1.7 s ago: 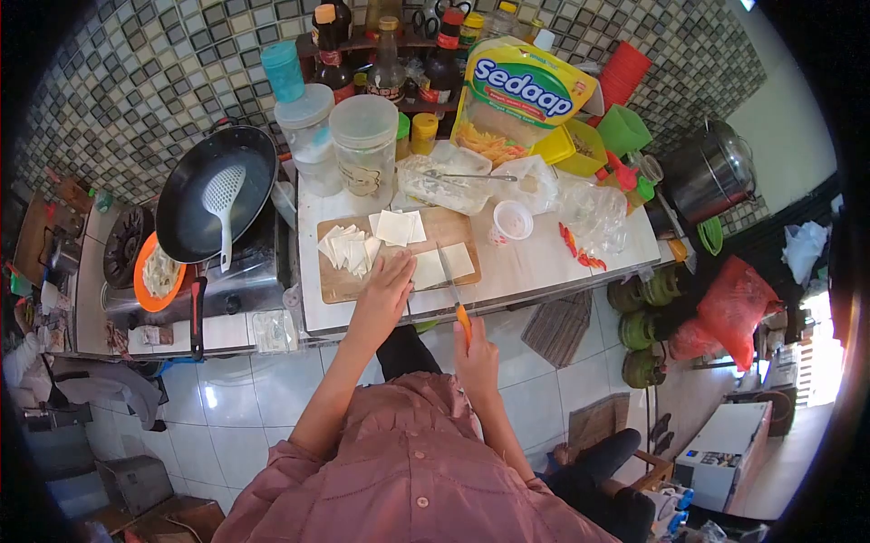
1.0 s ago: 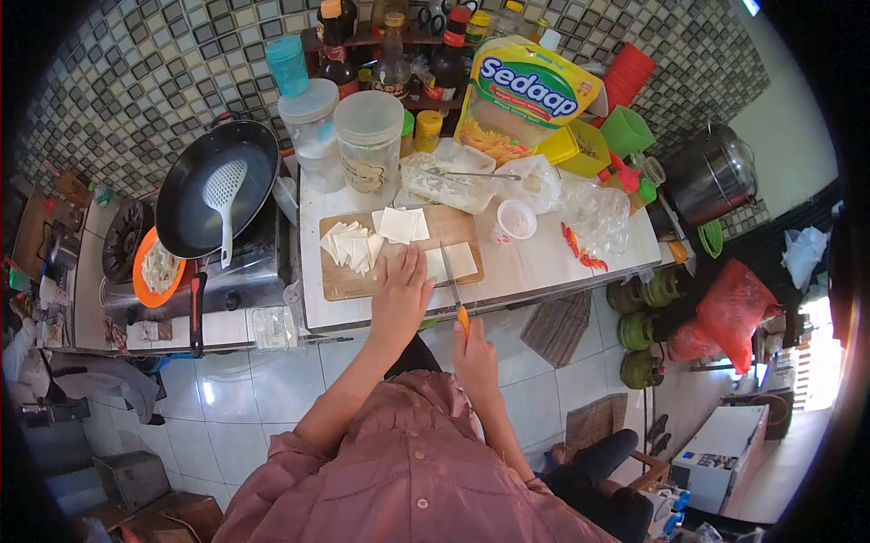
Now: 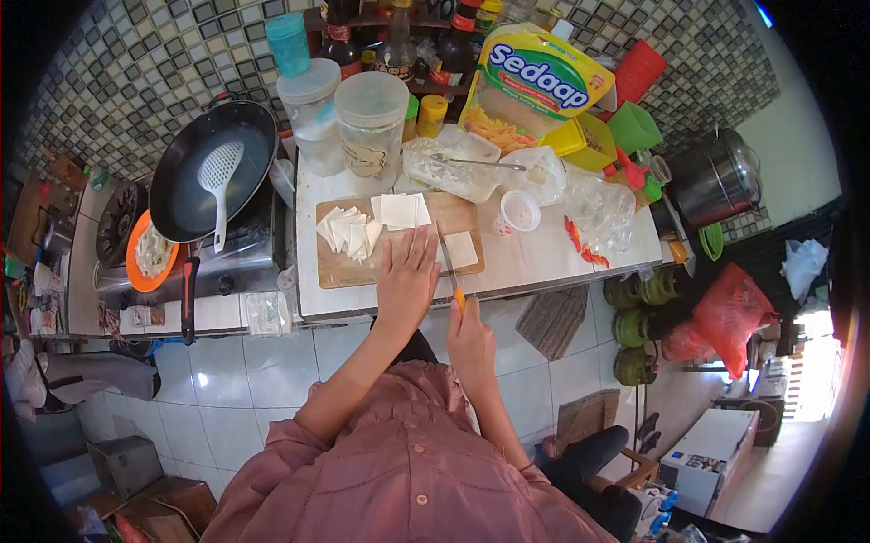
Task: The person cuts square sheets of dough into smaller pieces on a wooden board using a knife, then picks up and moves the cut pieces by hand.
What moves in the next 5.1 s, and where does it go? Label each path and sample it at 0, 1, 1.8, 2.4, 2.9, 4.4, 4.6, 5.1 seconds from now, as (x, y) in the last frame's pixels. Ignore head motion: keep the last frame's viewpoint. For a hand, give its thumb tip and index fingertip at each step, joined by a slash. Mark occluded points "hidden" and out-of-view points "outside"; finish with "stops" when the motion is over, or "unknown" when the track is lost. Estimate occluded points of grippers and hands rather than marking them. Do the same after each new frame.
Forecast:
orange-handled knife: (451, 269) (457, 284) (502, 307) (497, 305) (500, 306) (459, 287) stops
pale dough strip: hidden (436, 257) (454, 232) (461, 251) (470, 255) hidden hidden hidden
small dough square: hidden (463, 239) (463, 239) (471, 253) (474, 258) hidden hidden hidden
right hand: (455, 306)/(464, 310) (462, 326)/(475, 329) (504, 341)/(504, 355) (501, 338)/(502, 356) (505, 338)/(504, 355) (470, 321)/(478, 336) stops

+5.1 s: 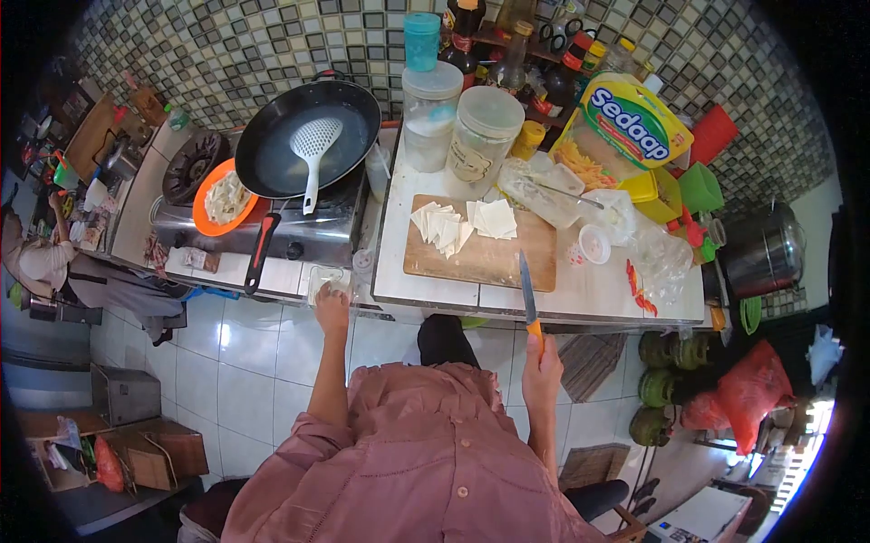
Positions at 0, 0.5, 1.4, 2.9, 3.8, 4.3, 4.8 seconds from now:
orange-handled knife: (530, 301) (533, 299) (572, 279) (535, 275) stops
pale dough sheet: hidden (354, 284) (535, 254) (532, 257) (532, 259) (531, 258) hidden
left hand: (348, 297)/(340, 293) (338, 276)/(339, 278) (512, 263)/(506, 247) (522, 262)/(524, 235) stops
right hand: (533, 335)/(536, 353) (536, 334)/(538, 350) (575, 307)/(573, 320) (533, 312)/(542, 314) stops

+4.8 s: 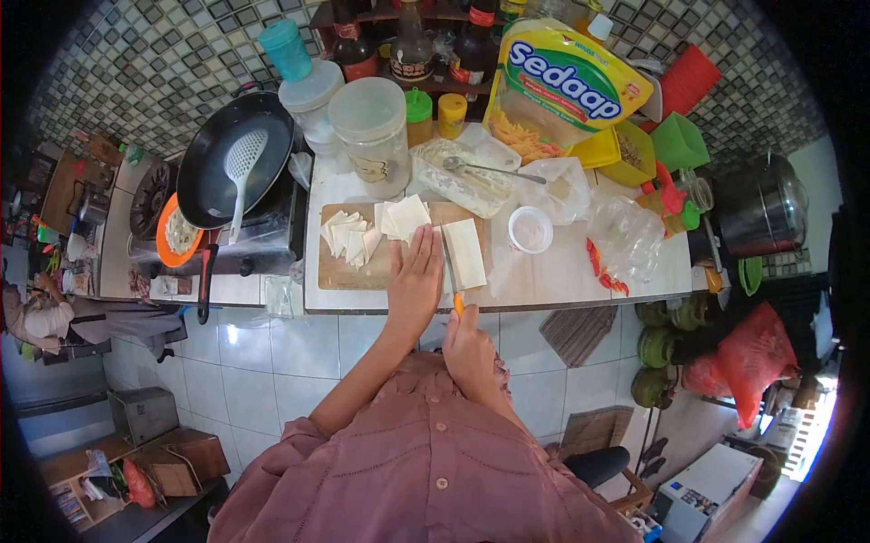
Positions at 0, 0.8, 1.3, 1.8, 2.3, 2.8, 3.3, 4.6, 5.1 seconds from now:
orange-handled knife: (453, 274) (449, 258) (448, 250) (454, 279) (485, 293) (472, 286) (431, 297) (417, 280) (416, 278)
pale dough sheet: hidden hidden hidden (445, 267) (433, 268) (412, 262) (409, 269) stops
right hand: (450, 316)/(465, 318) (448, 301)/(463, 300) (447, 294)/(463, 292) (456, 324)/(472, 323) (489, 337)/(492, 343) (479, 332)/(483, 340) (442, 338)/(452, 335) (421, 326)/(436, 326) (420, 322)/(435, 324)

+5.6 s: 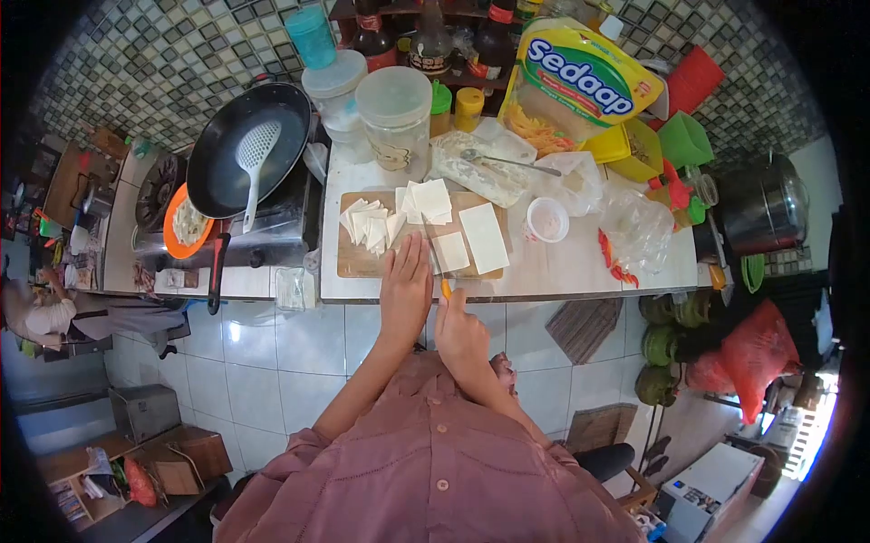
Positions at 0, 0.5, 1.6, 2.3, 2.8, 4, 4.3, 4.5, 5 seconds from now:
orange-handled knife: (438, 261) (438, 264) (460, 234) (471, 202) (511, 222) (501, 222) (508, 231) (523, 239) (540, 250)
pale dough sheet: hidden hidden (427, 271) (409, 272) (453, 263) (319, 278) (381, 215) (413, 205) (419, 206)
small dough square: (451, 251) (451, 251) (450, 264) (459, 267) (468, 269) (318, 279) (382, 218) (416, 208) hidden
left hand: (426, 271)/(423, 242) (429, 270)/(422, 241) (424, 277)/(422, 269) (413, 267)/(413, 265) (466, 264)/(452, 253) (302, 270)/(305, 261) (363, 212)/(358, 200) (409, 202)/(400, 177) (490, 238)/(480, 202)
right hand: (440, 303)/(456, 299) (443, 311)/(457, 308) (458, 272)/(464, 257) (476, 245)/(481, 244) (506, 263)/(507, 247) (495, 264)/(493, 256) (501, 271)/(499, 262) (514, 278)/(513, 269) (527, 286)/(527, 280)

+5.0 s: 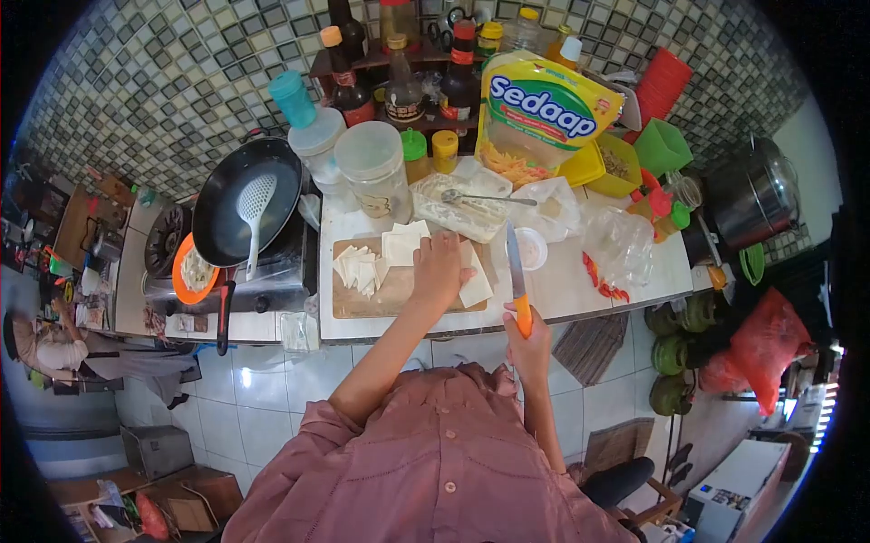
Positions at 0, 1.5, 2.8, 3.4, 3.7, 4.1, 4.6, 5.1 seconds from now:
orange-handled knife: (518, 278) (457, 304) (453, 299) (455, 308) (451, 286) (459, 324) (498, 320) (509, 315)
pale dough strip: (472, 274) (450, 289) (451, 289) (449, 290) (447, 290) (443, 295) (437, 301) (468, 282)
left hand: (471, 272)/(458, 239) (423, 312)/(421, 285) (442, 298)/(439, 270) (442, 298)/(437, 270) (441, 299)/(438, 271) (442, 300)/(438, 271) (438, 313)/(436, 298) (476, 292)/(466, 269)
right hand: (509, 314)/(509, 308) (454, 345)/(466, 345) (454, 337)/(467, 338) (454, 347)/(468, 349) (449, 321)/(463, 320) (457, 366)/(472, 365) (489, 360)/(493, 365) (500, 352)/(500, 360)

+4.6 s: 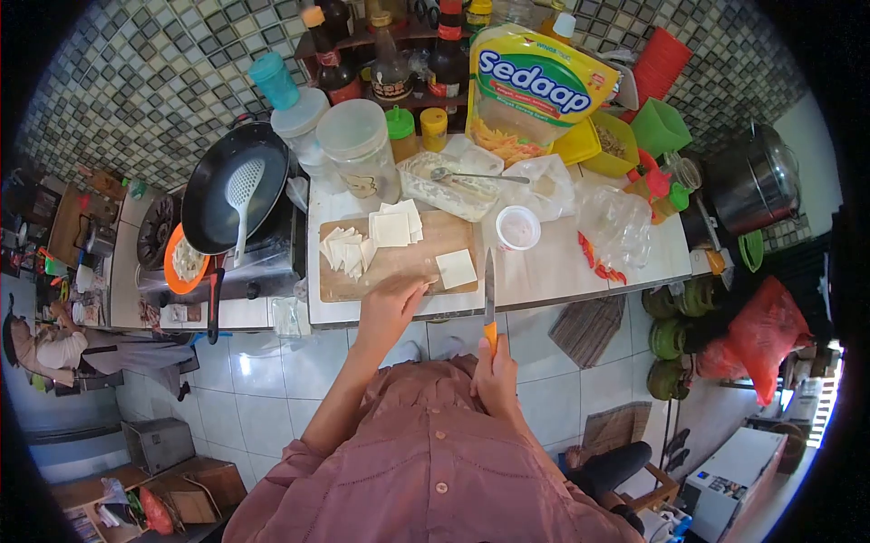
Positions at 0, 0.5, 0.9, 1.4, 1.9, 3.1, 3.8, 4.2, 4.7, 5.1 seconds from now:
orange-handled knife: (489, 301) (501, 296) (496, 290) (492, 284) (481, 279) (463, 285) (460, 283) (461, 279) (497, 275) (487, 285)
pale dough strip: (426, 282) (457, 262) (462, 275) (443, 273) (400, 223) stops
small dough square: (455, 269) (455, 269) (466, 277) (445, 277) (403, 226) stops
pale dough sheet: hidden hidden hidden hidden hidden hidden hidden (292, 318) (431, 252) (445, 267)
left hand: (426, 295)/(424, 279) (466, 272)/(455, 249) (466, 282)/(453, 261) (447, 270)/(433, 256) (304, 244)/(302, 234) (311, 324)/(297, 314) (298, 320)/(295, 320) (275, 311)/(276, 314) (384, 263)/(389, 261) (424, 289)/(411, 281)
right hand: (480, 343)/(485, 348) (491, 335)/(492, 343) (487, 331)/(488, 338) (488, 324)/(490, 334) (477, 319)/(480, 330) (458, 324)/(459, 335) (455, 324)/(457, 332) (457, 320)/(460, 329) (486, 317)/(484, 327) (479, 325)/(481, 334)

